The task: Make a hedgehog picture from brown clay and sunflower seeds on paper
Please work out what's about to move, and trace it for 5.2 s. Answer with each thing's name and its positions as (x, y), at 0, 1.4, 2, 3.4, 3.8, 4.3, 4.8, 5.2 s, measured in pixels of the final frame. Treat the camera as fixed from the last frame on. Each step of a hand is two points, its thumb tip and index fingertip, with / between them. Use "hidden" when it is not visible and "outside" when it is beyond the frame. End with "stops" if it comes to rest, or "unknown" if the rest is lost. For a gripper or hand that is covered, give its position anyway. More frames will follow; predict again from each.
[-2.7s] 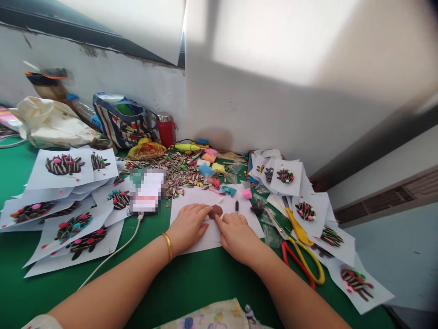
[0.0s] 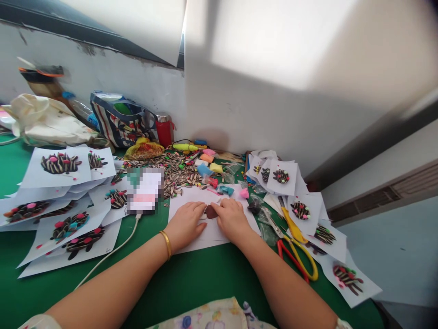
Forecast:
right hand: (218, 214)/(210, 205) (224, 212)/(216, 203) (226, 219)/(218, 207) (221, 224)/(214, 212) (217, 223)/(211, 211) (216, 221)/(209, 213) stops

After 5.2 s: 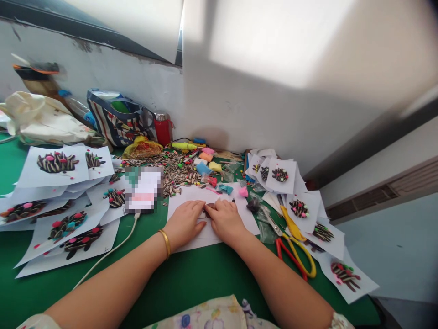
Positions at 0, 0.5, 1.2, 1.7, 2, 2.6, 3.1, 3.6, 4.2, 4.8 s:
right hand: (213, 217)/(205, 207) (216, 215)/(207, 206) (213, 216)/(204, 209) (214, 216)/(204, 207) (222, 211)/(213, 201) (220, 212)/(210, 202) (219, 212)/(211, 208) (221, 214)/(211, 207) (225, 212)/(216, 205) (223, 217)/(214, 209)

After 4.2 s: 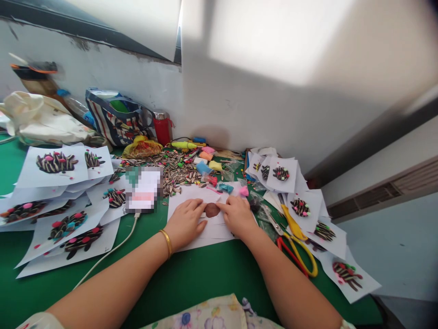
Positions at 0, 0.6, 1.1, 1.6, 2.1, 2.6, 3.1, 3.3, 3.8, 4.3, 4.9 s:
right hand: (225, 211)/(216, 204) (223, 216)/(214, 209) (221, 218)/(211, 212) (217, 221)/(207, 211) (215, 217)/(205, 208) (215, 216)/(204, 207) (220, 213)/(209, 207) (221, 212)/(211, 205) (222, 211)/(212, 202) (220, 210)/(212, 202) (225, 216)/(217, 206)

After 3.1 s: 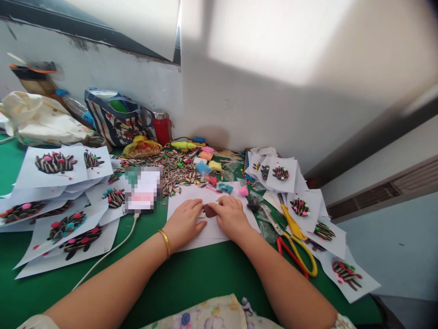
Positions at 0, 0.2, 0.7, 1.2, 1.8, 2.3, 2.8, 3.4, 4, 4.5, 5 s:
right hand: (219, 213)/(209, 207) (221, 212)/(210, 205) (221, 211)/(212, 202) (220, 210)/(211, 202) (224, 216)/(216, 206) (220, 217)/(211, 206) (217, 219)/(208, 211) (216, 220)/(205, 208) (215, 222)/(207, 216) (216, 223)/(207, 218) (221, 218)/(212, 216)

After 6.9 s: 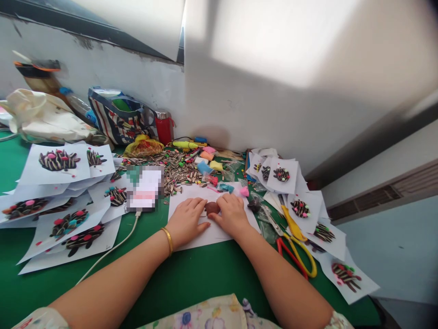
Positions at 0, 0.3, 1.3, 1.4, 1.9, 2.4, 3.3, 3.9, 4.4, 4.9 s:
right hand: (209, 215)/(218, 208) (215, 211)/(222, 205) (219, 209)/(227, 203) (219, 210)/(227, 204) (220, 210)/(229, 203) (223, 207)/(231, 202) (225, 218)/(220, 210) (223, 222)/(219, 211) (224, 216)/(218, 206) (222, 213)/(215, 204)

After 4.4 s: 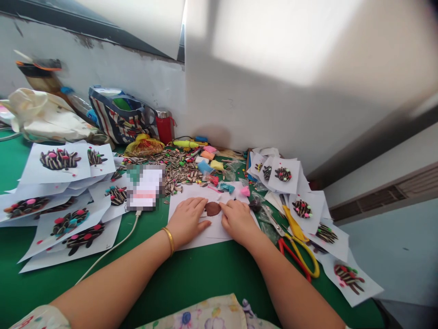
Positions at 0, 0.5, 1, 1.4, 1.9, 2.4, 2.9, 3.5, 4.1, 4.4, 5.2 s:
teal clay in a small plastic bag: (227, 187) (227, 187) (227, 187) (227, 187) (227, 187) (227, 187) (227, 187) (227, 185) (213, 202) (217, 207) (215, 211)
left hand: (209, 221)/(209, 201) (209, 221)/(210, 201) (209, 222)/(209, 202) (209, 222)/(212, 206) (208, 222)/(208, 198) (207, 225)/(209, 200) (208, 222)/(210, 201) (208, 221)/(210, 200) (202, 201)/(200, 198) (207, 207)/(205, 203) (212, 215)/(212, 210)
right hand: (224, 215)/(218, 205) (223, 212)/(216, 203) (220, 211)/(212, 203) (222, 216)/(214, 206) (219, 221)/(210, 211) (231, 209)/(228, 208) (223, 210)/(224, 213) (228, 194)/(226, 190) (222, 212)/(209, 211) (217, 215)/(215, 196) (219, 214)/(214, 209)

